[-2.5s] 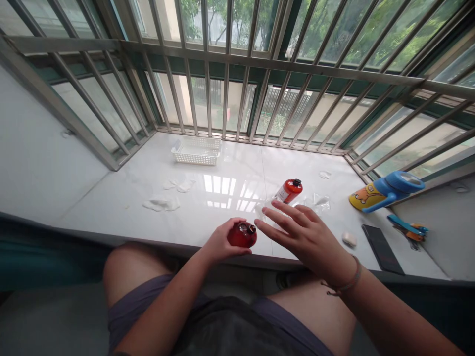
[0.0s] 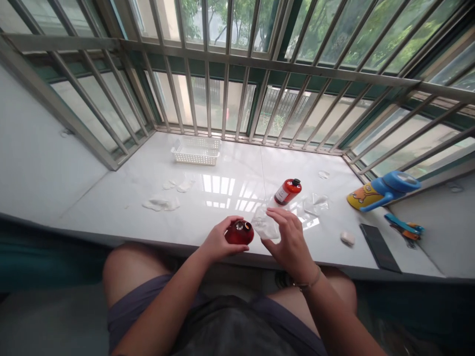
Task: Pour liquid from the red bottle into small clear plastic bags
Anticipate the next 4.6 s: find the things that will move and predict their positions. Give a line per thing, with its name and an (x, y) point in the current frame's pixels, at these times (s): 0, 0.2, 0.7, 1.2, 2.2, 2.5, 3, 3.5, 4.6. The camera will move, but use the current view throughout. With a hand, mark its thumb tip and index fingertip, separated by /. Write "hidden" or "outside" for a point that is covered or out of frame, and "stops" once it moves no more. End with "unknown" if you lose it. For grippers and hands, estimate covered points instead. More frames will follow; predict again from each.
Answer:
red bottle: (239, 233) (240, 225) (241, 213) (244, 211) (241, 212) (240, 212) (241, 213) stops
black bottle cap: hidden hidden (288, 218) (284, 218) (239, 207) stops
left hand: (249, 251)/(243, 220) (247, 239)/(238, 213) (244, 224)/(231, 203) (250, 224)/(236, 192) (247, 218)/(236, 192) (242, 217)/(236, 192) (246, 217)/(237, 192) (246, 217)/(237, 193) (159, 204)/(167, 190)
right hand: (267, 231)/(267, 212) (264, 232)/(274, 213) (261, 233)/(270, 215) (286, 221)/(286, 211) (241, 215)/(237, 203) (238, 213)/(232, 205) (238, 215)/(244, 199) (241, 215)/(247, 200) (256, 232)/(268, 213)

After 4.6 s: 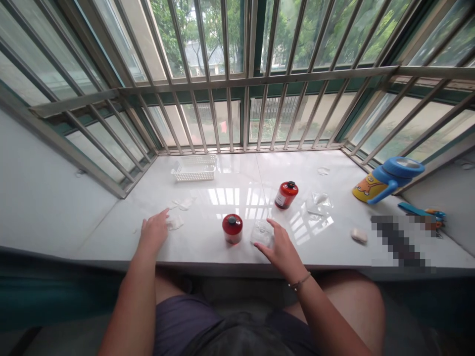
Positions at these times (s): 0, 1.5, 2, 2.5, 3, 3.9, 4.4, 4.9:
small clear plastic container: (261, 234) (251, 247) (253, 252) (254, 251) (256, 253) stops
white pump top: (168, 223) (247, 238) (258, 241) (267, 242) (277, 246) (278, 248) (275, 244) (272, 242)
left hand: (164, 225)/(169, 211) (245, 247)/(235, 225) (257, 284)/(243, 225) (261, 270)/(244, 229) (265, 272)/(248, 232) (264, 271)/(250, 234) (268, 272)/(251, 234) (268, 272)/(250, 234)
right hand: (258, 242)/(267, 220) (245, 258)/(259, 227) (248, 268)/(265, 226) (270, 249)/(278, 227) (272, 253)/(286, 231) (267, 254)/(285, 227) (271, 252)/(283, 228) (271, 250)/(285, 227)

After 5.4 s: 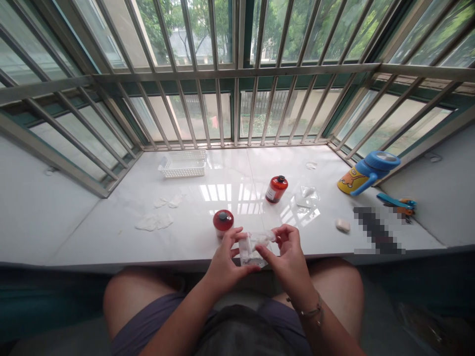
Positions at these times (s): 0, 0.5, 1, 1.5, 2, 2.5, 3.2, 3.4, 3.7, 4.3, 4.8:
red bottle: (223, 222) (223, 222) (223, 222) (223, 221) (281, 207) (284, 213) (284, 213) (284, 213) (284, 213) (281, 211) (267, 189)
red bottle: (276, 189) (276, 189) (276, 189) (276, 189) (276, 189) (278, 187) (257, 189) (227, 197) (200, 216) stops
small clear plastic container: (252, 250) (253, 253) (261, 250) (314, 224) (318, 220) stops
small clear plastic container: (306, 199) (306, 199) (306, 199) (306, 199) (306, 199) (308, 196) (292, 169) (260, 186) (236, 225) stops
black bottle cap: (223, 217) (223, 217) (223, 217) (223, 215) (281, 201) (289, 204) (289, 204) (289, 204) (289, 204) (287, 201) (270, 178)
black bottle cap: (281, 179) (281, 179) (281, 179) (281, 179) (281, 179) (282, 177) (258, 181) (227, 188) (197, 206) (194, 209) (194, 210)
white pump top: (263, 240) (263, 241) (269, 240) (325, 215) stops
white pump top: (311, 192) (311, 192) (311, 192) (311, 192) (311, 192) (314, 189) (303, 167) (268, 181) (257, 194) (238, 217) (238, 217)
left hand: (259, 269)/(241, 230) (260, 274)/(243, 230) (263, 273)/(246, 231) (233, 231)/(217, 208) (290, 221)/(273, 195) (284, 198)/(265, 181) (265, 195)/(255, 178) (236, 202)/(226, 185) (209, 218)/(200, 203) (203, 216)/(198, 203) (204, 215)/(199, 205)
right hand: (260, 245)/(276, 230) (260, 246)/(272, 229) (264, 244)/(282, 237) (316, 214)/(335, 208) (319, 208)/(339, 199) (311, 191)/(316, 184) (297, 170)/(298, 165) (267, 185)/(265, 181) (240, 217)/(236, 215) (276, 212)/(290, 193) (286, 217)/(292, 206)

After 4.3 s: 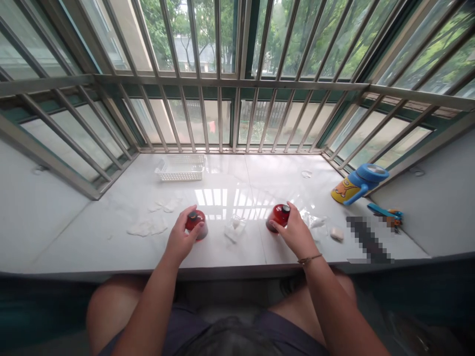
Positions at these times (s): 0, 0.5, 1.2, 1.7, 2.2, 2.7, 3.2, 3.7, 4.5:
red bottle: (278, 219) (265, 196) stops
small clear plastic container: (235, 231) (235, 231) (235, 231) (236, 236) (239, 237) (240, 237) (240, 237) (240, 237) (244, 241)
black bottle cap: (285, 209) (269, 186) stops
black bottle cap: (192, 215) (193, 215) (192, 217) (195, 212) (199, 209) (199, 209) (169, 217) (176, 226) (176, 226)
white pump top: (237, 223) (237, 223) (237, 223) (239, 225) (242, 229) (243, 229) (243, 229) (243, 229) (243, 234)
left hand: (201, 222)/(196, 208) (203, 221)/(197, 210) (202, 221)/(194, 211) (204, 220)/(193, 212) (208, 217)/(197, 208) (205, 213)/(200, 209) (167, 220)/(169, 213) (166, 227)/(174, 218) (239, 239)/(245, 229)
right hand: (274, 219)/(287, 201) (283, 225)/(289, 213) (262, 220)/(266, 207) (237, 229)/(239, 218) (241, 234)/(244, 224) (241, 233)/(244, 224) (241, 233)/(243, 224) (241, 233)/(244, 224) (238, 246)/(250, 221)

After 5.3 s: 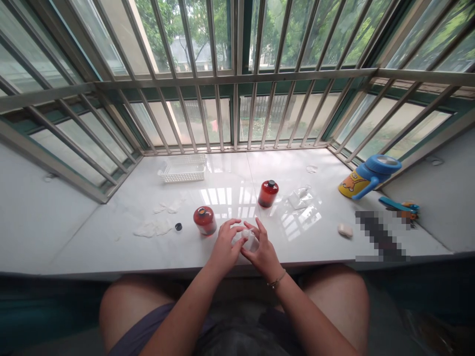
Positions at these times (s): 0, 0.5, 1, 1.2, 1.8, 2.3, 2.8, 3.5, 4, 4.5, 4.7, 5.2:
red bottle: (205, 221) (205, 221) (205, 221) (205, 221) (205, 221) (205, 221) (205, 221) (205, 221) (204, 219) (204, 232) (211, 258) (250, 276)
white pump top: (245, 234) (245, 234) (243, 234) (243, 234) (244, 233) (241, 230) (173, 220) (149, 233) stops
left hand: (243, 238)/(247, 231) (249, 245)/(240, 234) (249, 248)/(241, 227) (248, 248)/(240, 232) (247, 237)/(244, 229) (246, 234)/(241, 226) (174, 226)/(175, 215) (155, 226)/(157, 214) (211, 226)/(199, 205) (214, 242)/(206, 219) (219, 282)/(220, 240) (257, 317)/(257, 243)
right hand: (241, 246)/(257, 218) (240, 247)/(256, 219) (239, 247)/(255, 220) (239, 247)/(255, 220) (240, 246)/(255, 220) (240, 246)/(255, 220) (241, 246)/(253, 221) (240, 246)/(251, 222) (241, 243)/(255, 220) (239, 249)/(255, 221) (241, 277)/(253, 239) (236, 300)/(253, 253)

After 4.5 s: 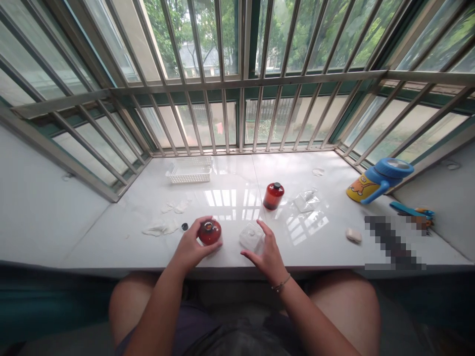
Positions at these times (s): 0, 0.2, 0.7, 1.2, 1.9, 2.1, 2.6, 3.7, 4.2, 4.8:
red bottle: (209, 232) (217, 258) (255, 277) (287, 256) (283, 255) (282, 253) (274, 248) (275, 242) stops
small clear plastic container: (250, 237) (250, 237) (250, 237) (250, 237) (248, 241) (245, 243) (244, 253) (248, 260) (249, 262) (249, 267)
left hand: (220, 243)/(212, 220) (224, 281)/(226, 240) (262, 318)/(262, 244) (261, 257)/(251, 218) (251, 254)/(241, 227) (249, 255)/(243, 231) (251, 267)/(245, 238) (251, 270)/(248, 242) (251, 270)/(248, 242) (248, 273)/(251, 244)
right hand: (244, 250)/(260, 223) (246, 278)/(258, 241) (241, 300)/(258, 254) (274, 263)/(291, 242) (272, 263)/(286, 242) (272, 261)/(284, 240) (281, 255)/(274, 235) (282, 245)/(267, 231) stops

